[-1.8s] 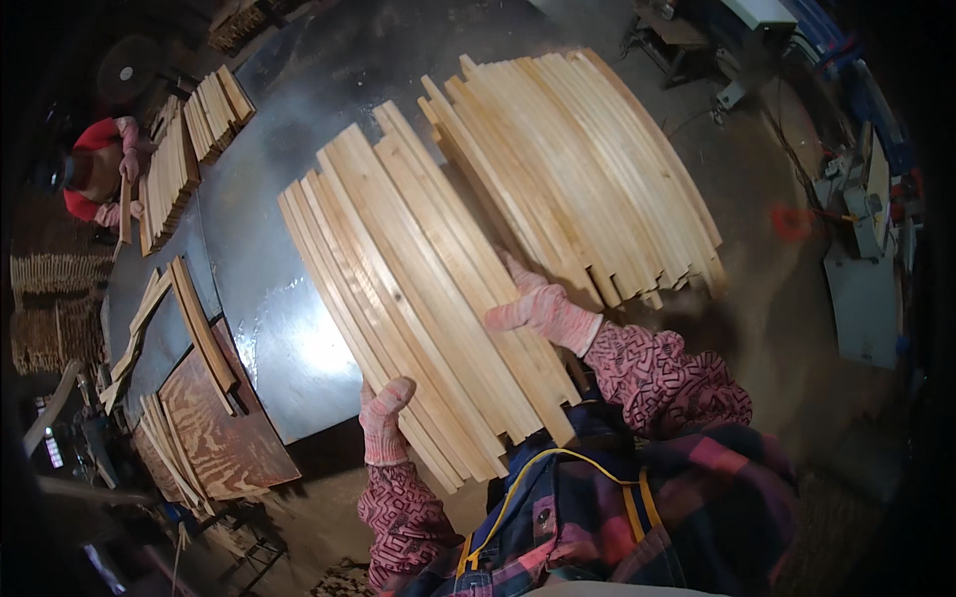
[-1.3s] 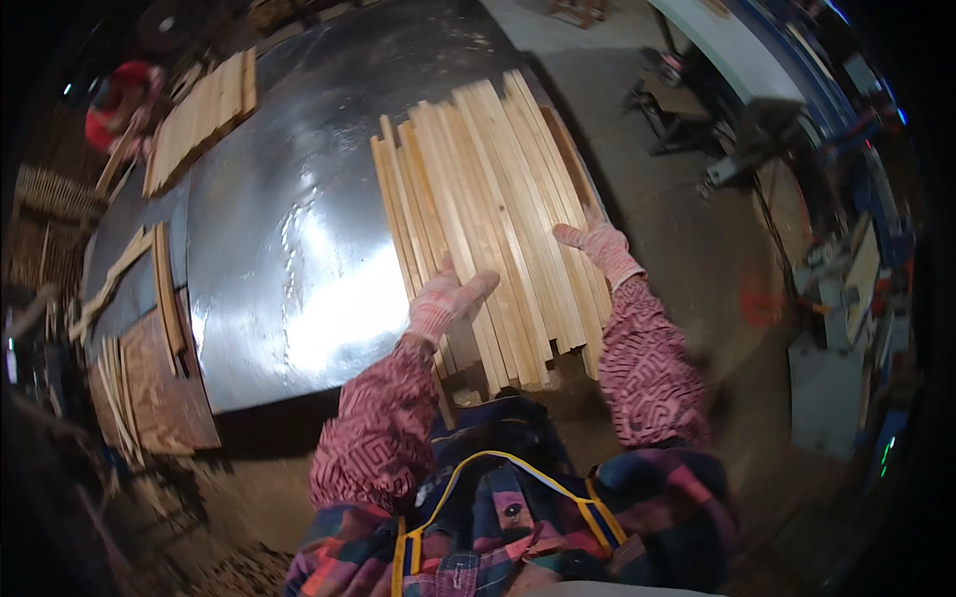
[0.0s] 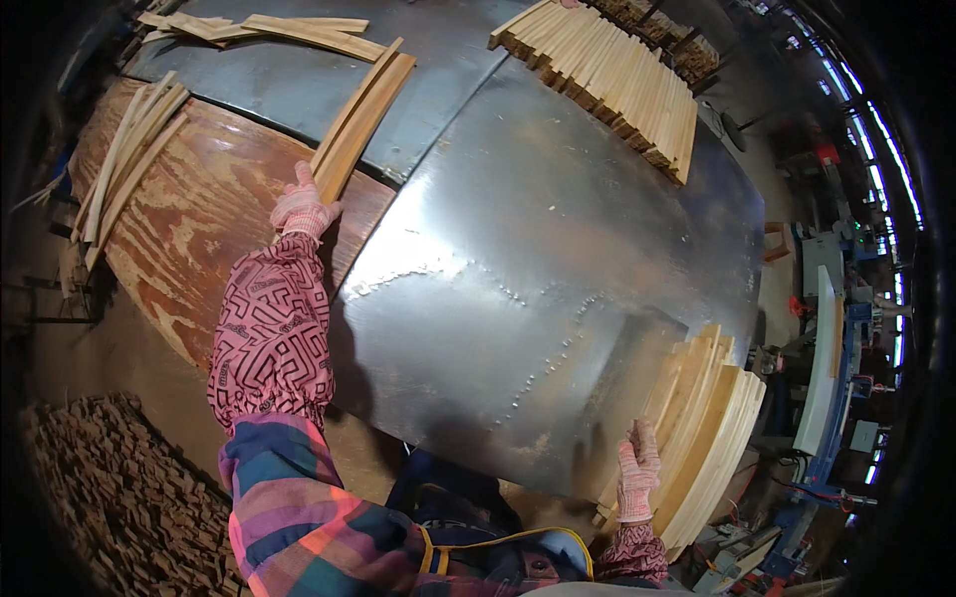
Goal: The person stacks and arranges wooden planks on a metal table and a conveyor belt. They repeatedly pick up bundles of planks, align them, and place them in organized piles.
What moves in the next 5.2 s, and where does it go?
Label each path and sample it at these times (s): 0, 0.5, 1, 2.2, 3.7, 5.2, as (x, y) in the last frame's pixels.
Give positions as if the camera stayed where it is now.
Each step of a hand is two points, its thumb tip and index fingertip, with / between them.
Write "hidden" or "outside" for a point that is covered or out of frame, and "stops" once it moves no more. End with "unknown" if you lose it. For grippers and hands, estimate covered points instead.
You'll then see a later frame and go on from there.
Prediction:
small bunch of tan wooden planks: (353, 134) (342, 173) (457, 328) (706, 527) hidden hidden
left hand: (334, 210)/(301, 171) (296, 240)/(289, 229) (383, 309)/(376, 307) (672, 484)/(658, 456) (777, 377)/(779, 364) (744, 174)/(737, 169)
right hand: (622, 445)/(642, 420) (595, 448)/(609, 424) (568, 491)/(576, 471) outside/(631, 589) (785, 387)/(784, 376) (770, 205)/(766, 204)

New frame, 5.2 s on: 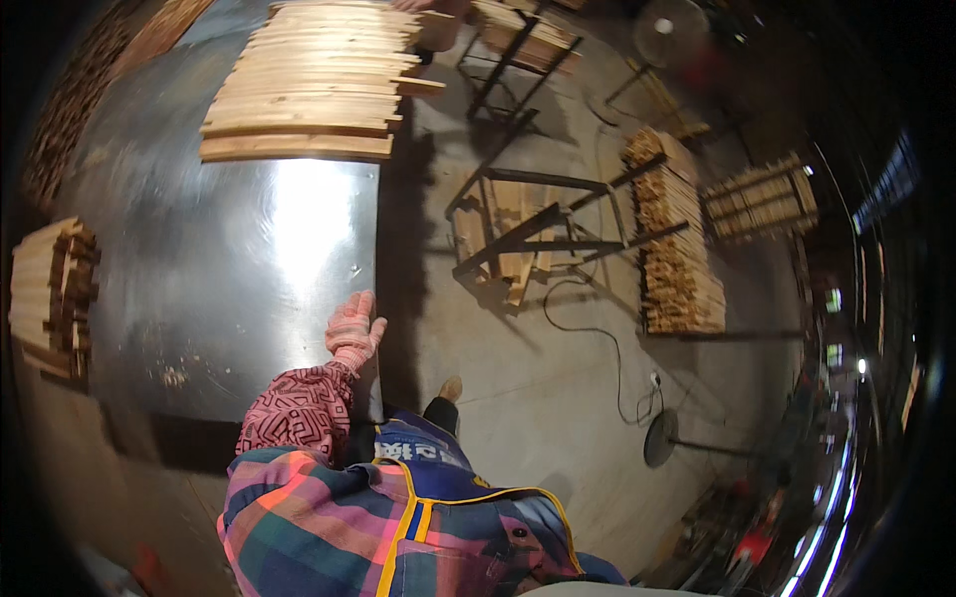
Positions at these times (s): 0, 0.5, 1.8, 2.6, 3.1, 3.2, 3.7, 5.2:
wide bundle of pale wooden planks: (311, 82) (311, 82) (324, 87) (312, 126) (322, 136) (326, 138) (333, 153) (302, 197)
left hand: (381, 324)/(366, 298) (378, 290)/(346, 286) (299, 147)/(282, 174) (219, 182)/(218, 192) (222, 179)/(222, 180) (232, 180)/(239, 180) (264, 195)/(268, 192) (283, 284)/(267, 299)
right hand: (506, 488)/(509, 484) (520, 248)/(518, 239) (414, 15)/(410, 30) (368, 17)/(361, 26) (403, 50)/(387, 67) (404, 53)/(384, 73) (401, 59)/(383, 79) (341, 71)/(324, 93)

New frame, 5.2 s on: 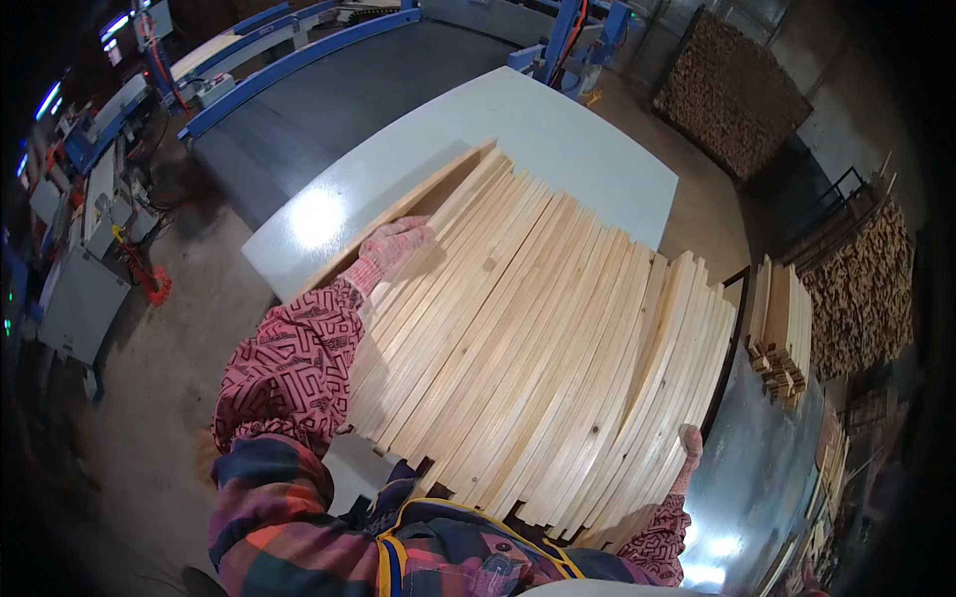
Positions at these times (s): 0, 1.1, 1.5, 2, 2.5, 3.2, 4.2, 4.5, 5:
wide bundle of pale wooden planks: (541, 351) (550, 338) (548, 334) (538, 326) (545, 324) (514, 295) (670, 389) stops
pair of long wooden planks: (406, 206) (413, 187) (426, 219) (436, 233) (453, 193) hidden hidden hidden hidden
left hand: (427, 231)/(429, 221) (423, 206)/(405, 200) (426, 205)/(423, 203) (401, 278)/(375, 266) (387, 281)/(356, 274) (601, 525)/(627, 466) outside outside outside
right hand: (704, 433)/(677, 413) (703, 419)/(684, 412) (698, 418)/(671, 404) (702, 426)/(679, 412) (699, 430)/(679, 405) (695, 348)/(693, 347) outside outside outside

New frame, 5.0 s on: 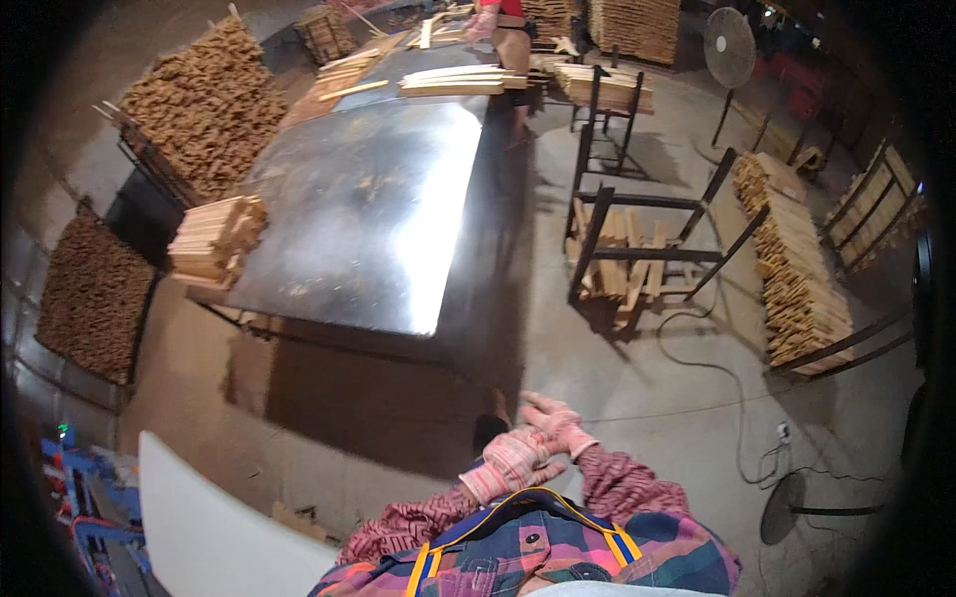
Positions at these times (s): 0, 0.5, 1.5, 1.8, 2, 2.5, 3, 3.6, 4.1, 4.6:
single knotted wooden plank: (460, 90) (460, 90) (457, 88) (443, 89) (400, 106) (256, 179) (248, 539) outside outside outside
left hand: (556, 467)/(555, 447) (499, 269)/(493, 260) (487, 153)/(477, 166) (483, 148)/(473, 160) (471, 154)/(460, 169) (454, 270)/(450, 290) (452, 489)/(462, 498) outside outside unknown
right hand: (522, 415)/(524, 395) (544, 255)/(553, 242) (491, 99)/(478, 93) (483, 111)/(479, 101) (447, 129)/(439, 128) (296, 209)/(285, 223) (264, 542)/(268, 540) outside outside outside

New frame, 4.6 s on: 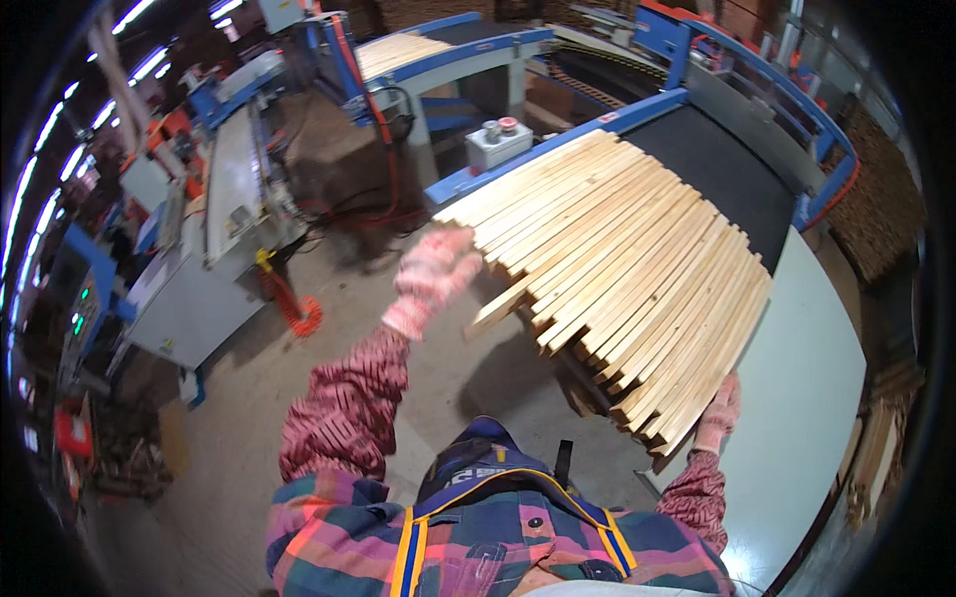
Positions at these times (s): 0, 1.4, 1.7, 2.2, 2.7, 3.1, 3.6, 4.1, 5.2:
single knotted wooden plank: (723, 370) (828, 275) hidden hidden hidden hidden hidden hidden hidden
left hand: (473, 263)/(464, 233) (674, 511)/(710, 486) (685, 576)/(717, 561) outside outside outside outside outside outside
right hand: (727, 381)/(731, 375) (651, 465)/(674, 455) (627, 568)/(640, 566) outside outside outside outside outside outside/(563, 589)

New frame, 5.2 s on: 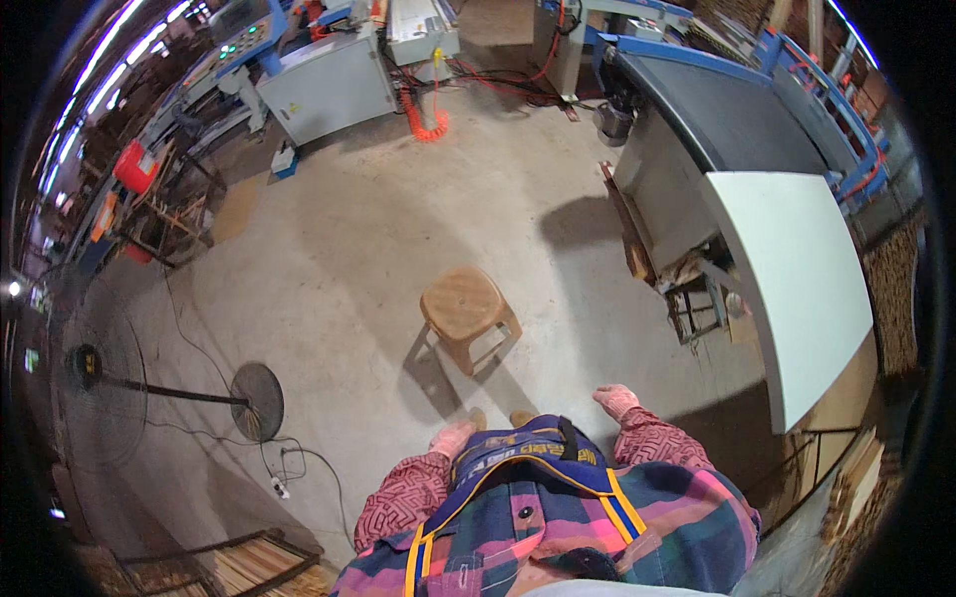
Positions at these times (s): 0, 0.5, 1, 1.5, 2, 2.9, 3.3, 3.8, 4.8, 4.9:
left hand: (472, 431)/(472, 428) (419, 433)/(419, 433) (482, 424)/(483, 421) (492, 430)/(488, 429) (469, 448)/(469, 449) (464, 444)/(465, 443) (462, 433)/(461, 431) (460, 420)/(460, 416) (505, 421)/(507, 412) (516, 424)/(518, 414)
right hand: (596, 401)/(595, 394) (536, 443)/(539, 437) (578, 459)/(577, 451) (598, 475)/(600, 474) (581, 453)/(580, 446) (570, 474)/(566, 468) (578, 481)/(579, 481) (577, 515)/(581, 515) (592, 511)/(595, 516) (603, 510)/(605, 514)

